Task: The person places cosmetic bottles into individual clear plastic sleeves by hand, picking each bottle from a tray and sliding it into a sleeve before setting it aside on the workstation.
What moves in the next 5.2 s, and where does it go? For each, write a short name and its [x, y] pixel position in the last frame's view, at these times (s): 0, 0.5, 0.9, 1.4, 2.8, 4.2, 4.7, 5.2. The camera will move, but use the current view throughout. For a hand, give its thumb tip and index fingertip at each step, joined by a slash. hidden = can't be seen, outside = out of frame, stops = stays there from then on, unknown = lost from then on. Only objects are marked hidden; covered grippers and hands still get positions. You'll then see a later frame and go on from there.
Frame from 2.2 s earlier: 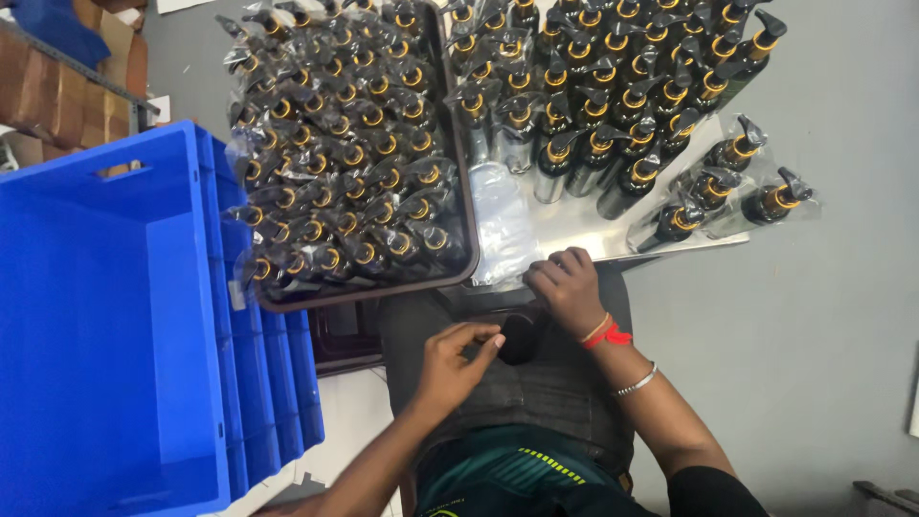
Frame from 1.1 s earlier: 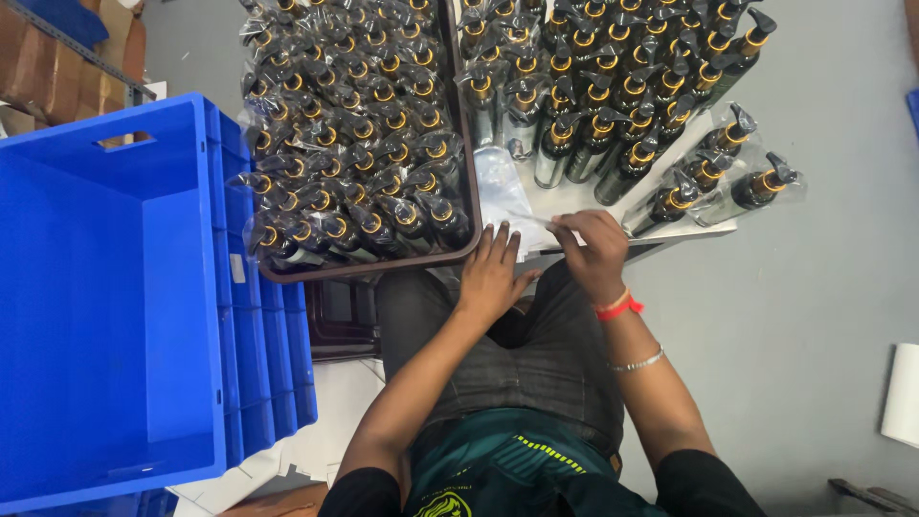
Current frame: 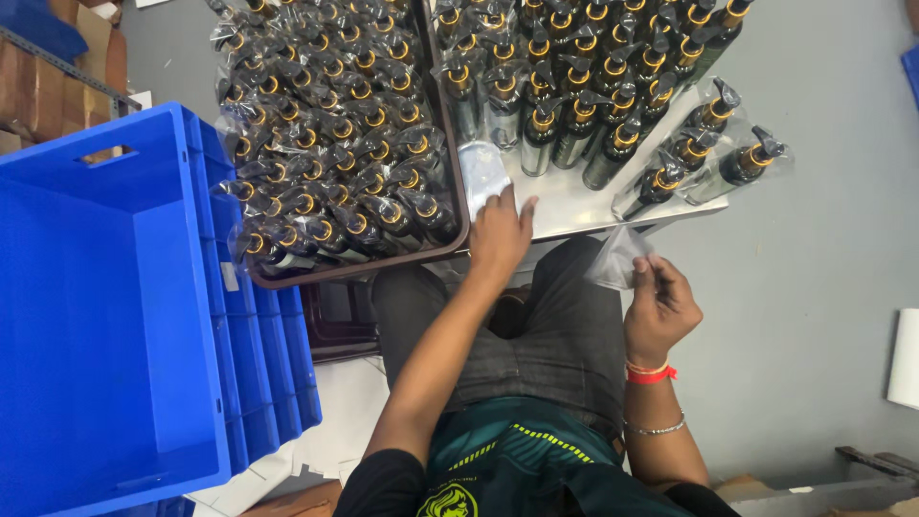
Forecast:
clear plastic sleeve: [619, 260] [573, 290] [534, 312] [540, 319] [542, 316] [560, 309] [518, 310] [509, 309]
left hand: [532, 204]/[502, 183] [542, 286]/[558, 270] [511, 274]/[521, 271] [491, 196]/[514, 201] [507, 185]/[484, 166] [550, 268]/[559, 308] [491, 292]/[509, 297] [486, 310]/[495, 300]
right hand: [640, 263]/[647, 257] [561, 326]/[557, 320] [548, 331]/[548, 327] [583, 314]/[586, 321] [577, 310]/[588, 318] [581, 315]/[588, 315] [553, 195]/[622, 158] [574, 165]/[637, 138]

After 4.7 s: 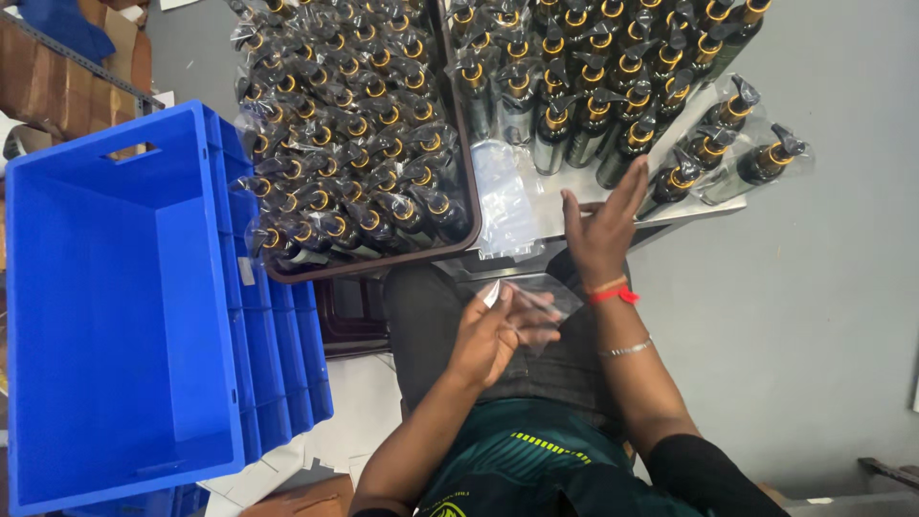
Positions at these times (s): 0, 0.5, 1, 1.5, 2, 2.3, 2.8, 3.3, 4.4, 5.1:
dark pump bottle with gold collar: [626, 152] [622, 145] [593, 181] [601, 246] [562, 318] [558, 322] [557, 324] [559, 328] [539, 343] [537, 334]
clear plastic sleeve: [528, 307] [519, 306] [514, 292] [495, 271] [493, 269] [492, 276] [497, 276] [502, 287] [505, 308] [506, 297]
left hand: [502, 289]/[519, 294] [496, 306]/[505, 297] [507, 307]/[507, 282] [492, 273]/[495, 268] [508, 282]/[504, 267] [507, 282]/[508, 280] [506, 291]/[510, 275] [503, 299]/[511, 295] [526, 354]/[530, 318] [534, 359]/[529, 333]
right hand: [565, 192]/[637, 156] [588, 163]/[652, 136] [573, 185]/[618, 163] [564, 257]/[613, 217] [541, 336]/[570, 298] [537, 339]/[566, 299] [536, 337]/[566, 300] [537, 342]/[568, 304] [520, 371]/[561, 291] [520, 366]/[565, 290]

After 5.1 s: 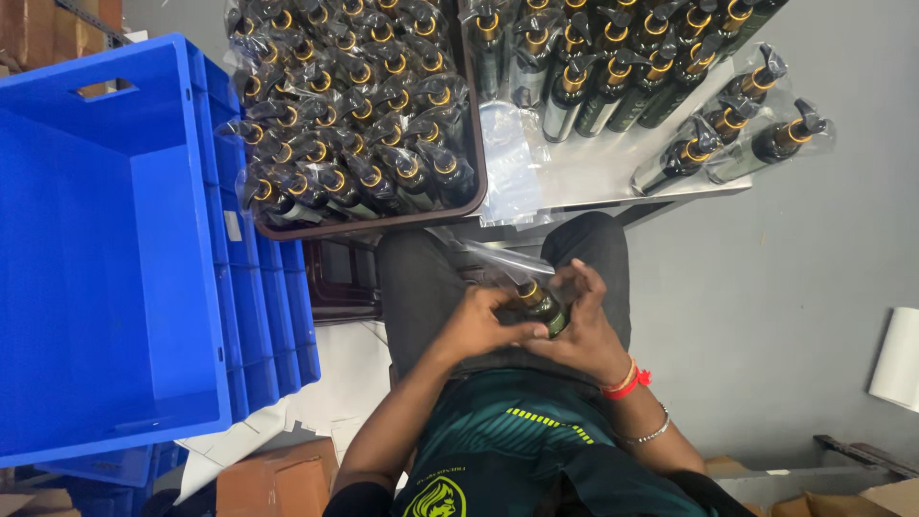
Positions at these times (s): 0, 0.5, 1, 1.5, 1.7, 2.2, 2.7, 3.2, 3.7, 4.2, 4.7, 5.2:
dark pump bottle with gold collar: [543, 306] [532, 313] [511, 276] [510, 265] [528, 281] [545, 139] [475, 110] [443, 108] [474, 102] [451, 128] [446, 134] [455, 131]
clear plastic sleeve: [511, 267] [499, 272] [504, 263] [508, 255] [534, 275] [550, 135] [478, 104] [444, 104] [477, 96] [451, 124] [447, 130] [455, 128]
left hand: [538, 331]/[533, 305] [519, 303]/[521, 289] [533, 325]/[535, 309] [532, 323]/[529, 293] [521, 319]/[511, 278] [478, 277]/[431, 222] [479, 250]/[443, 203] [480, 237]/[438, 190] [478, 235]/[437, 193] [488, 245]/[448, 188] [488, 248]/[450, 193] [484, 267]/[470, 244]
right hand: [522, 338]/[576, 262] [533, 372]/[554, 274] [553, 321]/[538, 303] [542, 326]/[553, 296] [547, 303]/[561, 247] [531, 168]/[561, 142] [477, 130]/[492, 91] [454, 134]/[461, 76] [469, 125]/[484, 82] [457, 157]/[469, 112] [461, 160]/[458, 114] [538, 241]/[535, 201]

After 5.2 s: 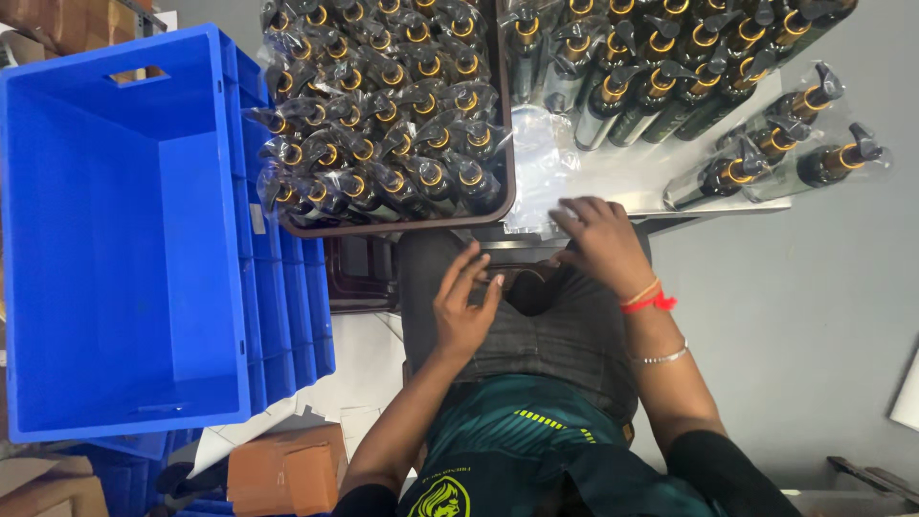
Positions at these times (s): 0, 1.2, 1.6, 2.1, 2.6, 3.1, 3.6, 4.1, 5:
dark pump bottle with gold collar: [602, 109] [602, 109] [585, 99] [599, 183] [581, 317] [585, 321] [566, 328] [563, 323] [570, 277]
clear plastic sleeve: hidden [530, 266] [527, 283] [514, 255] [517, 252] [511, 263] [532, 288] [537, 278] [566, 265]
left hand: [498, 278]/[484, 255] [519, 264]/[530, 255] [522, 282]/[534, 279] [507, 261]/[515, 260] [511, 260]/[518, 257] [498, 269]/[507, 267] [548, 315]/[556, 283] [550, 313]/[552, 285] [571, 345]/[578, 320]
right hand: [554, 253]/[552, 212] [564, 167]/[599, 141] [553, 110]/[610, 94] [572, 201]/[612, 172] [567, 331]/[574, 285] [567, 335]/[582, 285] [552, 349]/[577, 279] [558, 393]/[587, 293] [567, 332]/[586, 308]

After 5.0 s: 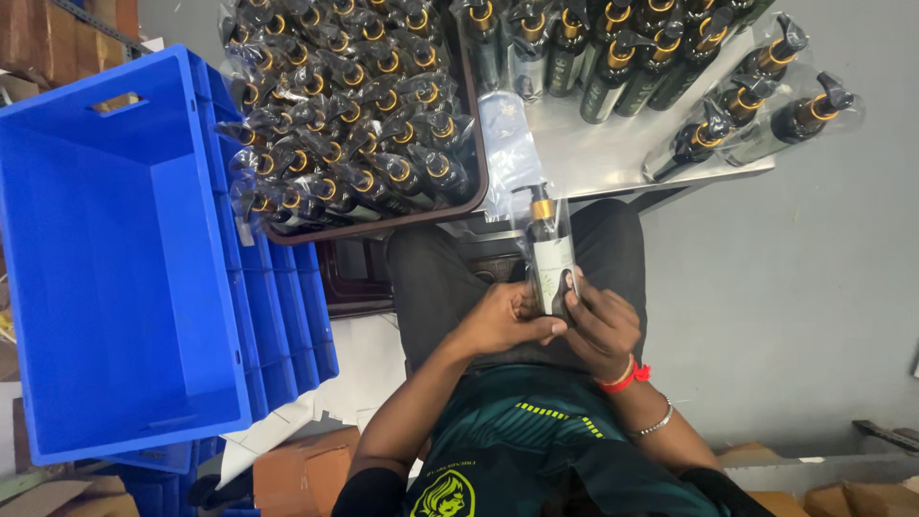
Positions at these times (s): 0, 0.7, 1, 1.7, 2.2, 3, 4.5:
dark pump bottle with gold collar: [550, 261] [593, 235] [559, 122] [536, 92] stops
dark pump bottle with gold collar: [607, 82] [607, 82] [607, 82] [607, 82] [607, 82] [602, 84] [544, 333]
clear plastic sleeve: [547, 250] [591, 228] [556, 115] [536, 86] stops
clear plastic sleeve: hidden hidden hidden [503, 174] [512, 225] [516, 277] [529, 281]
left hand: [557, 331]/[563, 305] [538, 293]/[516, 230] [538, 288]/[512, 234] [526, 284]/[510, 245] [511, 254]/[519, 248] [509, 276]/[519, 265] [527, 303]/[533, 274]
right hand: [552, 318]/[568, 292] [557, 243]/[586, 212] [541, 144]/[573, 111] [517, 218]/[519, 181] [523, 240]/[525, 233] [567, 97]/[629, 79] [543, 342]/[549, 282]

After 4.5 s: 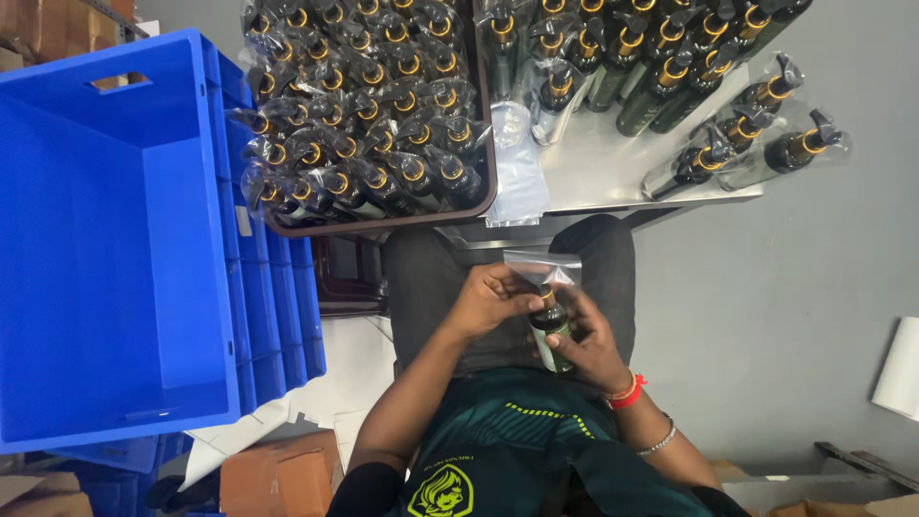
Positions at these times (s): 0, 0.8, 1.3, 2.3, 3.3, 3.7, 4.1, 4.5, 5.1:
dark pump bottle with gold collar: [551, 329] [539, 298] [543, 279] [569, 128] stops
clear plastic sleeve: [543, 276] [526, 269] [540, 265] [569, 123] stops
clear plastic sleeve: hidden hidden hidden hidden [510, 190] [512, 203] [534, 210] [546, 202] [533, 247]
left hand: [534, 300]/[541, 272] [535, 317]/[539, 299] [548, 338]/[556, 312] [527, 313]/[516, 276] [508, 305]/[502, 284] [508, 247]/[521, 245] [502, 187]/[534, 191] [506, 167]/[525, 153] [522, 229]/[528, 207]
right hand: [548, 339]/[555, 281] [557, 348]/[562, 297] [577, 346]/[577, 289] [534, 194]/[568, 161] [530, 218]/[523, 211] [521, 221]/[536, 213] [548, 193]/[546, 190] [564, 216]/[564, 222] [612, 153]/[642, 130]

